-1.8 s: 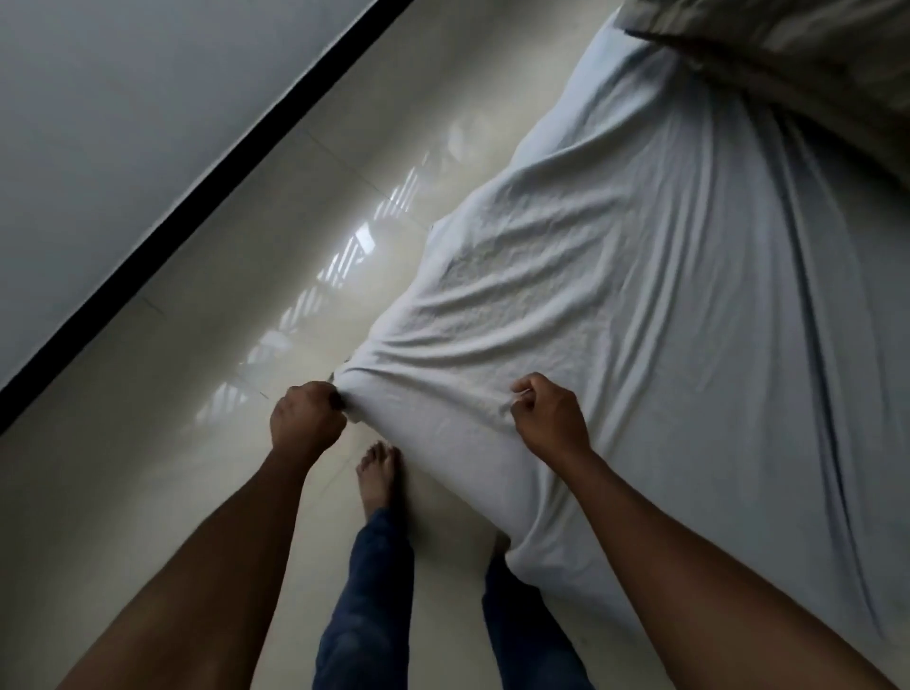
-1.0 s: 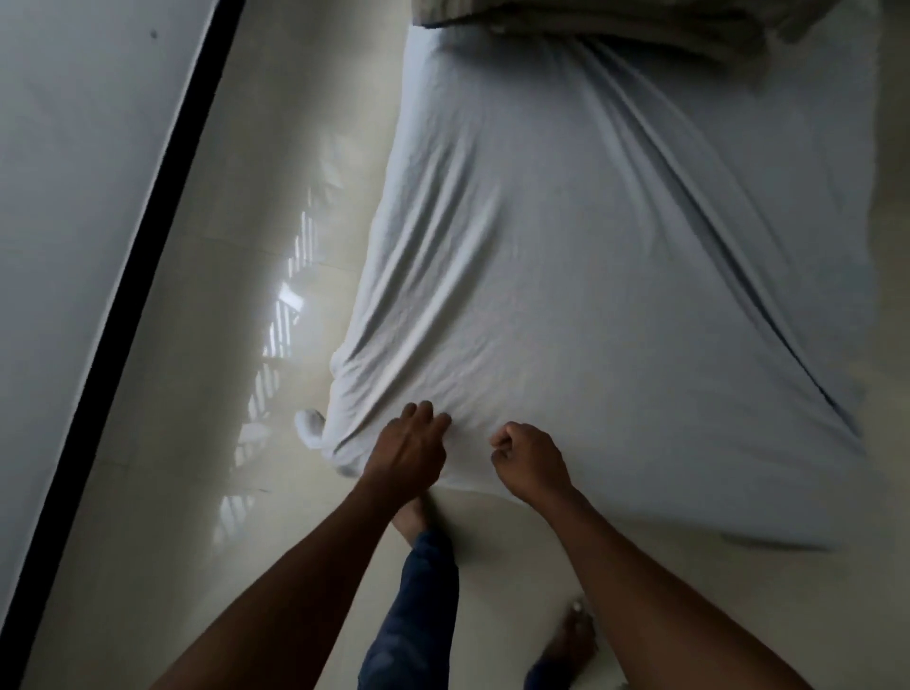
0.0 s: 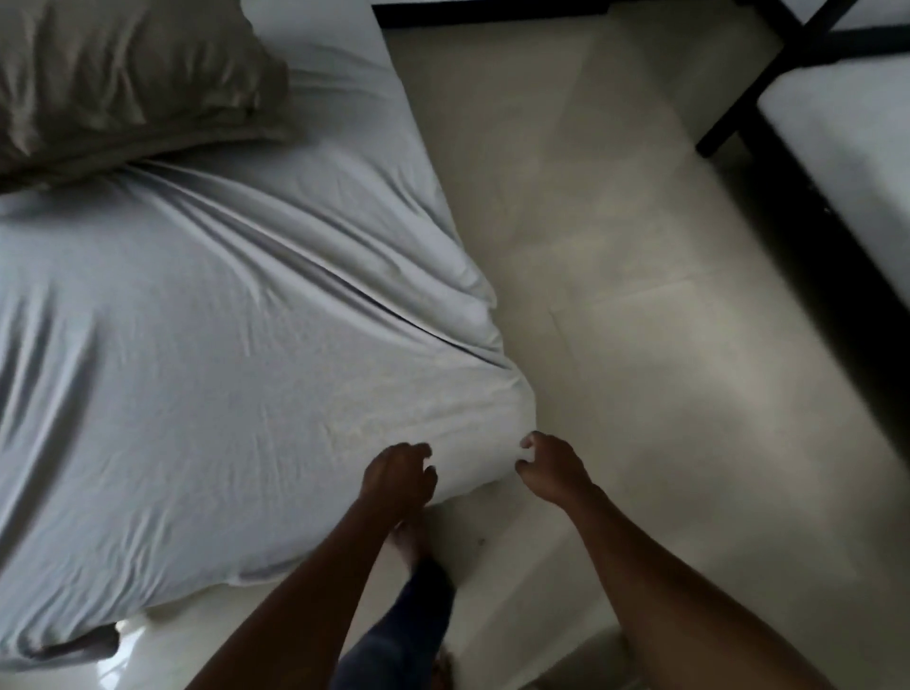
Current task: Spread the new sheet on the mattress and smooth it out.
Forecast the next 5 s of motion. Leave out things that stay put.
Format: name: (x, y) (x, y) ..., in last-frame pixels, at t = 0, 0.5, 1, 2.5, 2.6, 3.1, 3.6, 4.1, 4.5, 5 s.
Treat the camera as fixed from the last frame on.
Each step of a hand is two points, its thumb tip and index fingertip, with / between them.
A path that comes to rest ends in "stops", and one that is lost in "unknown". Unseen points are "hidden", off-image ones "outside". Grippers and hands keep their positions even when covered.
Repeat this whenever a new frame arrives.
light grey bed sheet: (227, 313) (275, 298) (283, 324) (292, 264) (290, 257) (298, 255) (311, 240) (303, 195) (281, 129) (292, 127)
left hand: (433, 466)/(429, 448) (447, 358)/(433, 352) (462, 384)/(430, 361) (410, 196)/(398, 210) (401, 188)/(394, 202) (390, 174)/(380, 160) (377, 127)/(379, 126) (367, 65)/(360, 58) (362, 55)/(350, 43) (385, 42)/(391, 41)
right hand: (517, 465)/(524, 445) (518, 374)/(522, 382) (487, 310)/(481, 309) (424, 166)/(432, 181) (427, 174)/(438, 176) (422, 153)/(430, 155) (409, 113)/(409, 117) (401, 96)/(409, 105) (384, 56)/(388, 63) (417, 56)/(424, 60)

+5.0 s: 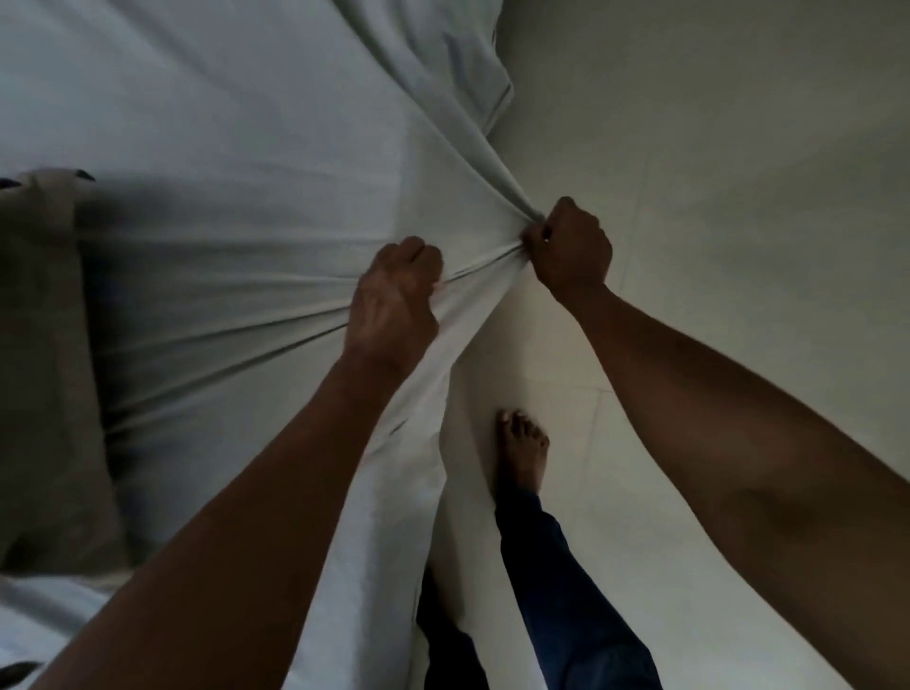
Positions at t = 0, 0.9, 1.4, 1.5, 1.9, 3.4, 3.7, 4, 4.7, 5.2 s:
light grey bed sheet: (256, 242) (247, 206) (159, 94) (159, 68) outside (241, 4) (270, 61) (295, 119) (292, 332) (277, 378)
left hand: (409, 292)/(427, 292) (371, 306)/(376, 256) (365, 216)/(368, 225) (357, 124)/(353, 139) outside outside (536, 119)/(549, 140) (523, 298)/(526, 304) (485, 464)/(473, 460) (457, 450)/(449, 449)
right hand: (537, 225)/(556, 224) (466, 377)/(477, 389) (502, 218)/(500, 200) (501, 151)/(503, 111) (530, 39)/(539, 46) outside outside outside/(548, 4) (487, 234)/(505, 228) (484, 240)/(485, 241)

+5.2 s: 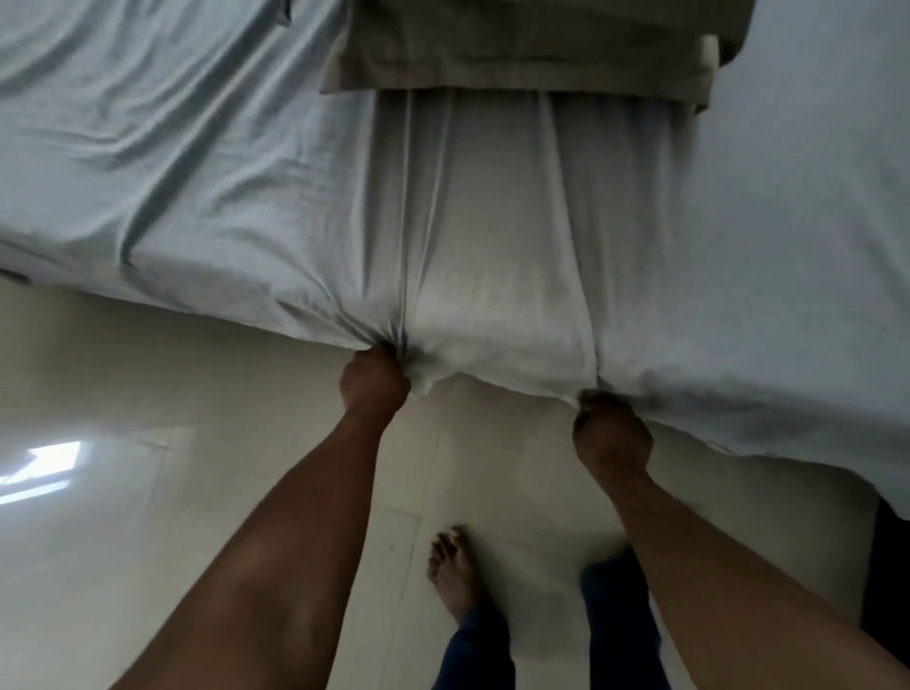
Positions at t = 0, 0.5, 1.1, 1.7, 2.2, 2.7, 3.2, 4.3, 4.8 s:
light grey bed sheet: (469, 213) (461, 204) (349, 184) (229, 150) (202, 152) (7, 83) outside outside outside
left hand: (393, 383)/(392, 374) (285, 343)/(286, 353) (258, 316)/(243, 324) (57, 275)/(71, 302) (75, 268)/(67, 285) outside outside outside outside
right hand: (592, 425)/(591, 427) (390, 437)/(392, 443) (342, 367)/(334, 366) (204, 352)/(191, 350) (178, 347)/(170, 346) outside outside outside outside

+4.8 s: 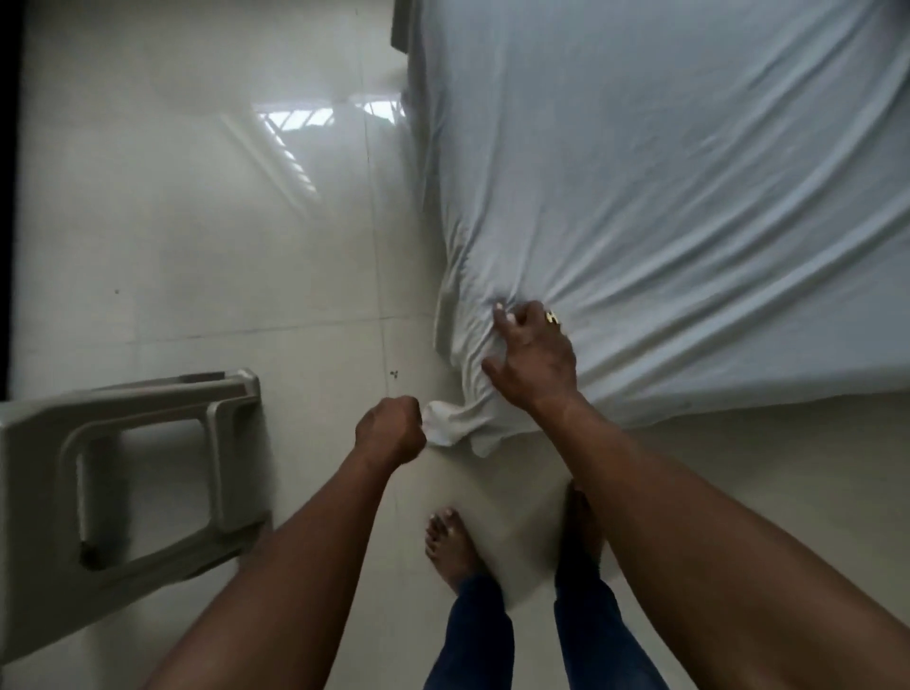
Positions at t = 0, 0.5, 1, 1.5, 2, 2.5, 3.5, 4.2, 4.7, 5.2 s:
light grey bed sheet: (654, 206) (691, 77) outside outside outside outside outside stops
beige pillow: outside outside outside outside outside outside outside (838, 56) (678, 34) (550, 123)
left hand: (412, 426)/(414, 420) (403, 210)/(402, 219) (377, 17)/(380, 32) outside outside outside outside outside outside outside
right hand: (485, 358)/(501, 308) (457, 191)/(489, 169) (459, 3)/(466, 4) outside outside outside outside outside outside outside

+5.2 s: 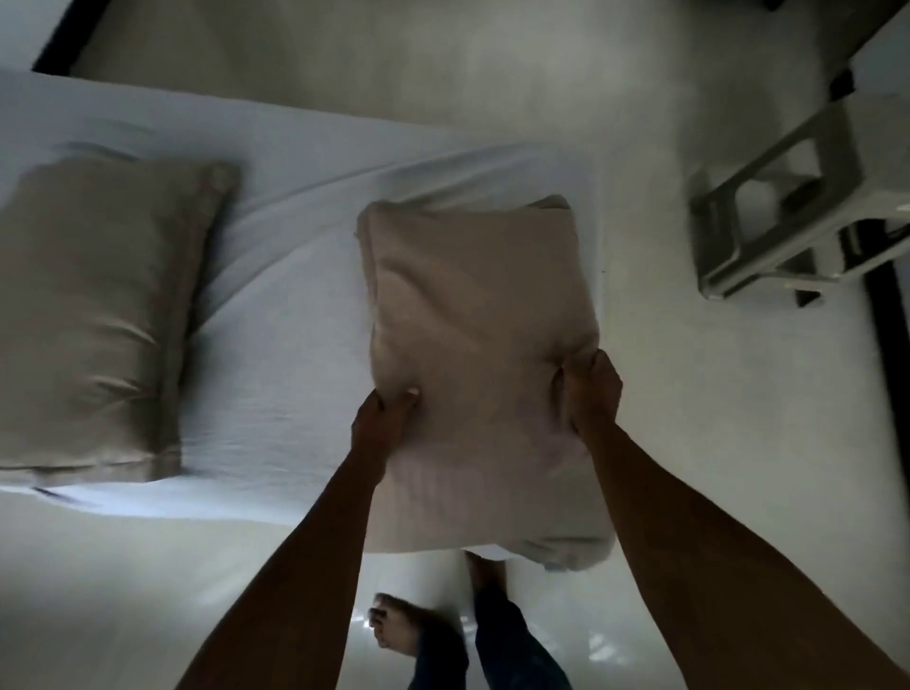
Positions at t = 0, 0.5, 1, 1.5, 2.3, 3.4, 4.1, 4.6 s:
light grey bed sheet: (284, 299) (284, 299) (284, 299) (284, 299) (284, 299) (284, 299) (284, 299) outside
beige pillow: (483, 370) (534, 380) (560, 330) stops
beige pillow: (92, 320) (92, 320) (118, 308) (145, 336) (364, 304) (492, 259) (432, 309) (432, 309)
left hand: (420, 389)/(400, 389) (361, 432)/(345, 428) (65, 431)/(68, 437) (74, 505)/(75, 508) (236, 297)/(255, 321) (421, 210)/(385, 198) (217, 468)/(201, 438) outside/(0, 466)
right hand: (569, 359)/(574, 370) (462, 420)/(483, 382) (206, 389)/(234, 387) (136, 327)/(139, 338) (410, 271)/(408, 269) (569, 275)/(573, 292) (282, 423)/(283, 395) (145, 456)/(170, 416)

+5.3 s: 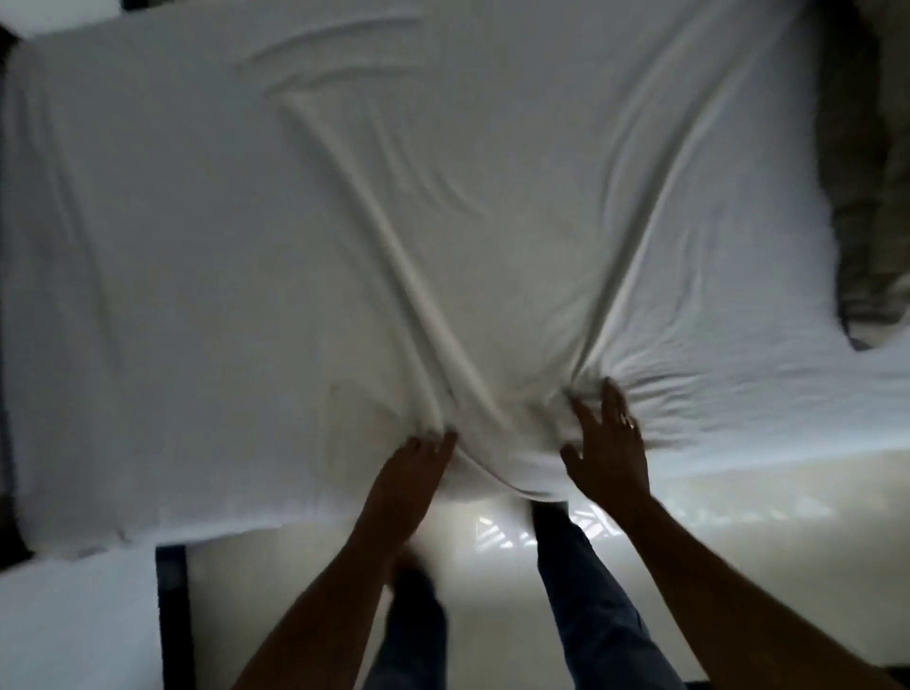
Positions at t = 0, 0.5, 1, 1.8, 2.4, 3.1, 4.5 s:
light grey bed sheet: (441, 256) (446, 344) (451, 388) (187, 412) (104, 435) (17, 419) (42, 421)
left hand: (418, 479)/(447, 441) (383, 502)/(408, 498) (401, 517)/(411, 515) (207, 532)/(222, 535) (177, 533)/(168, 535) (46, 522)/(55, 533) (150, 548)/(157, 558)
right hand: (569, 453)/(579, 401) (574, 479)/(549, 481) (568, 509)/(554, 512) (358, 515)/(346, 525) (286, 521)/(267, 530) (135, 533)/(138, 545) (257, 522)/(249, 516)

